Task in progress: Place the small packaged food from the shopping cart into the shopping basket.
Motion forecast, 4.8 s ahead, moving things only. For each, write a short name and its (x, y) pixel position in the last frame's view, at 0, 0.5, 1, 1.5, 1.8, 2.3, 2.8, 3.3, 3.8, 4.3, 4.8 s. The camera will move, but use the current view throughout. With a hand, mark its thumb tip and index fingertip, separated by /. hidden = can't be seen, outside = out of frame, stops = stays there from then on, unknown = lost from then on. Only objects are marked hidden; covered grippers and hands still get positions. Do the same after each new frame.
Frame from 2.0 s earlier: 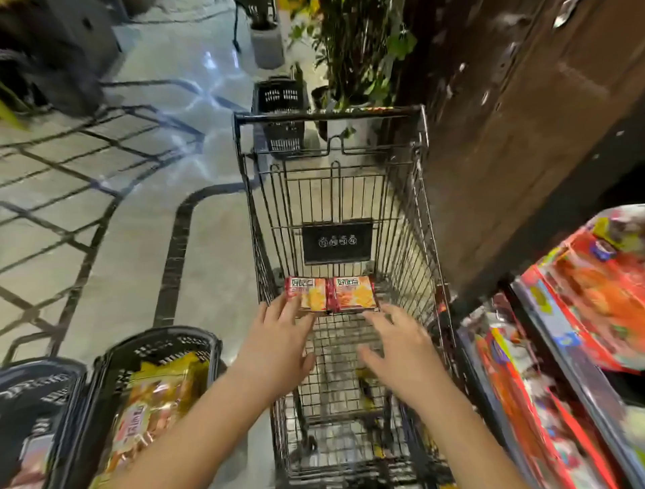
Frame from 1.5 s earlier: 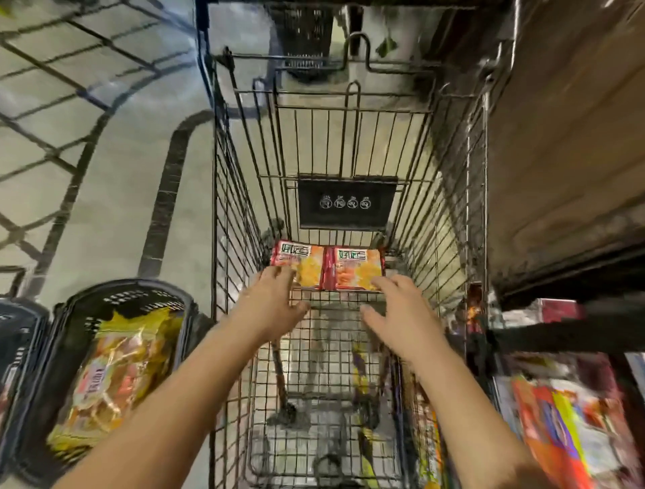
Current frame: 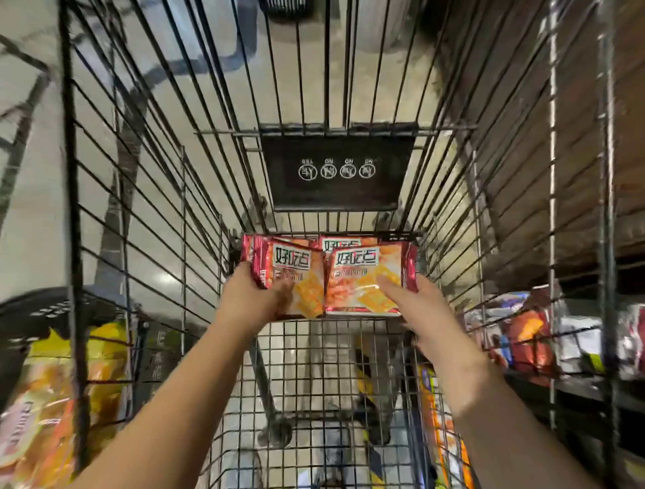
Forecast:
red and orange cracker packet: (288, 276) (12, 411) hidden hidden hidden hidden hidden hidden outside outside outside
red and orange cracker packet: (368, 278) (510, 433) hidden hidden hidden hidden hidden hidden outside outside outside
left hand: (289, 284)/(276, 276) outside unknown

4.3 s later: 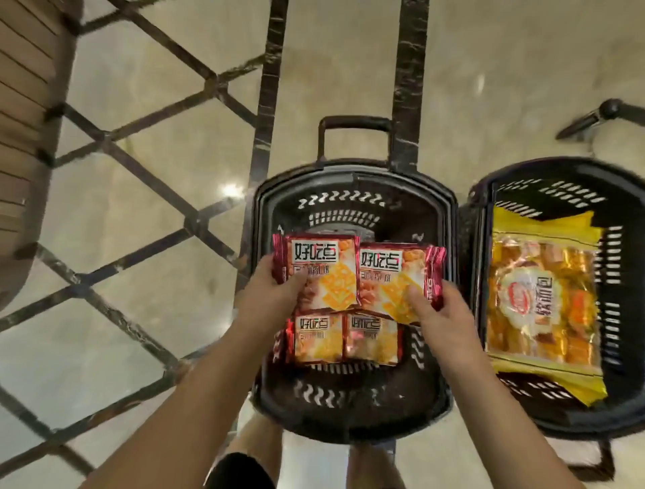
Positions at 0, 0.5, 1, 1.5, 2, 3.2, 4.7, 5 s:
red and orange cracker packet: (397, 281) (368, 278) (367, 279) (368, 280) (369, 291) stops
left hand: (305, 266)/(296, 256) (315, 274)/(311, 267) (312, 285)/(302, 272) (309, 290)/(288, 271) (360, 283)/(360, 231) unknown
right hand: (409, 284)/(414, 281) (380, 280)/(386, 280) (388, 291)/(391, 278) (375, 289)/(387, 279) (375, 287)/(390, 249) unknown

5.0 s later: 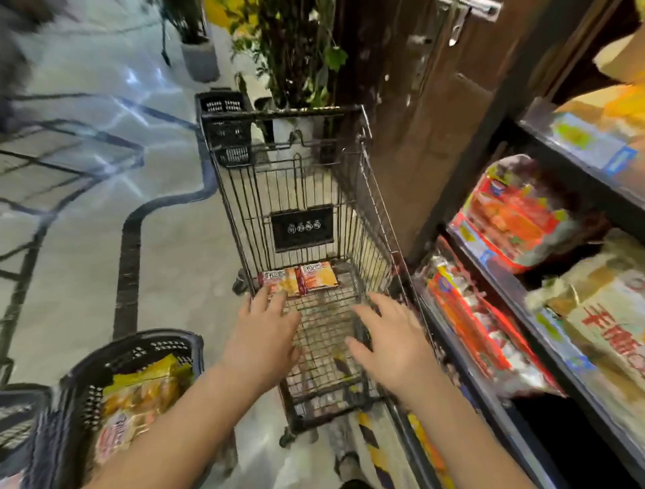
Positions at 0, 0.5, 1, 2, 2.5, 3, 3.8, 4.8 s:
red and orange cracker packet: (280, 282) (280, 282) (280, 282) (280, 284) (294, 280) (300, 229) (166, 336) hidden
red and orange cracker packet: (317, 276) (317, 276) (317, 276) (317, 276) (329, 278) (353, 233) (286, 294) outside
left hand: (305, 340)/(300, 306) (323, 280)/(311, 263) (307, 277)/(295, 271) (285, 285)/(264, 285) (296, 278)/(283, 280) (295, 227)/(290, 226) (132, 351)/(139, 337) unknown
right hand: (346, 331)/(353, 296) (345, 270)/(342, 252) (331, 275)/(329, 265) (325, 273)/(329, 271) (330, 268)/(335, 274) (362, 218)/(362, 218) (298, 285)/(292, 285) outside

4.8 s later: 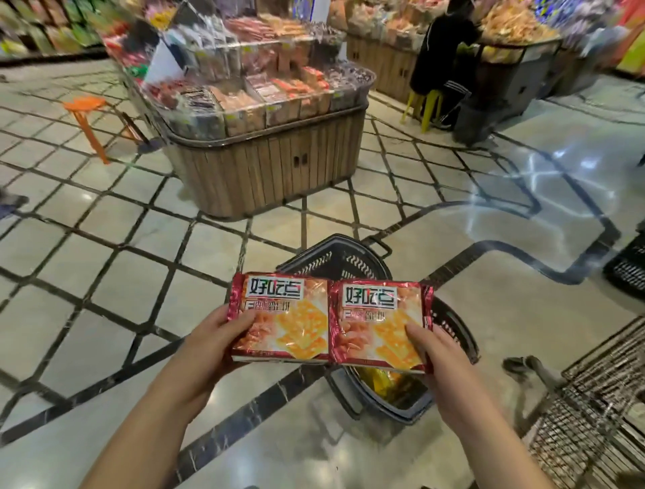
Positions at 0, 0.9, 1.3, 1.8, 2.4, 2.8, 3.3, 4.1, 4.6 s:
red and orange cracker packet: (282, 318) (270, 191) (302, 175) (313, 183) (328, 259) (328, 278) (325, 283) stops
red and orange cracker packet: (381, 325) (331, 211) (347, 192) (338, 198) (344, 276) (343, 295) (339, 300) stops
left hand: (257, 312)/(266, 305) (258, 182)/(262, 182) (295, 168)/(299, 170) (310, 176)/(315, 180) (324, 253)/(327, 255) (325, 272)/(328, 273) (318, 282)/(319, 276) (314, 284)/(320, 272) (327, 273)/(340, 265)
right hand: (405, 325)/(397, 323) (341, 206)/(342, 210) (353, 188)/(357, 192) (343, 199)/(347, 201) (347, 278)/(355, 281) (346, 298)/(352, 301) (343, 303)/(353, 308) (334, 304)/(347, 308) (333, 287)/(347, 285)

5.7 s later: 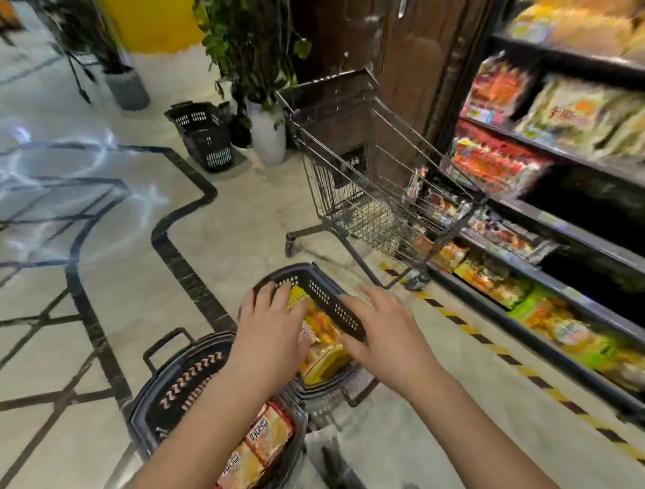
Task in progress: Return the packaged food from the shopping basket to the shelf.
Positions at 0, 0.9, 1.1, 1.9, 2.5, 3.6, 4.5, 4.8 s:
yellow bag of soft bread: (317, 341) (317, 341) (317, 341) (317, 341) (307, 339) (304, 311) (363, 169) (452, 170)
left hand: (315, 329)/(312, 286) (410, 285)/(389, 262) (385, 275)/(363, 256) (346, 299)/(329, 318) (318, 342)/(329, 369) (306, 312)/(303, 332) (368, 133)/(339, 153) (461, 126)/(431, 146)
right hand: (338, 332)/(340, 288) (448, 269)/(433, 244) (419, 251)/(403, 230) (332, 261)/(310, 255) (298, 307)/(286, 302) (298, 274)/(293, 277) (412, 130)/(401, 131) (514, 138)/(506, 145)

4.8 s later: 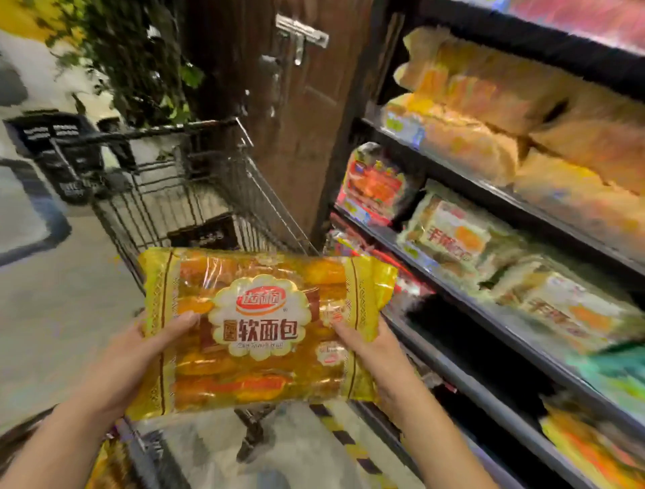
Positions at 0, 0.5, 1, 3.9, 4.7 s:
yellow bag of soft bread: (262, 331) (450, 384) (469, 396) (500, 330) (498, 332)
left hand: (194, 326)/(200, 312) (444, 354)/(430, 343) (465, 362)/(448, 349) (459, 318)/(457, 300) (454, 333)/(445, 316)
right hand: (330, 323)/(343, 304) (551, 415)/(546, 403) (546, 425)/(546, 421) (516, 364)/(544, 364) (512, 379)/(531, 382)

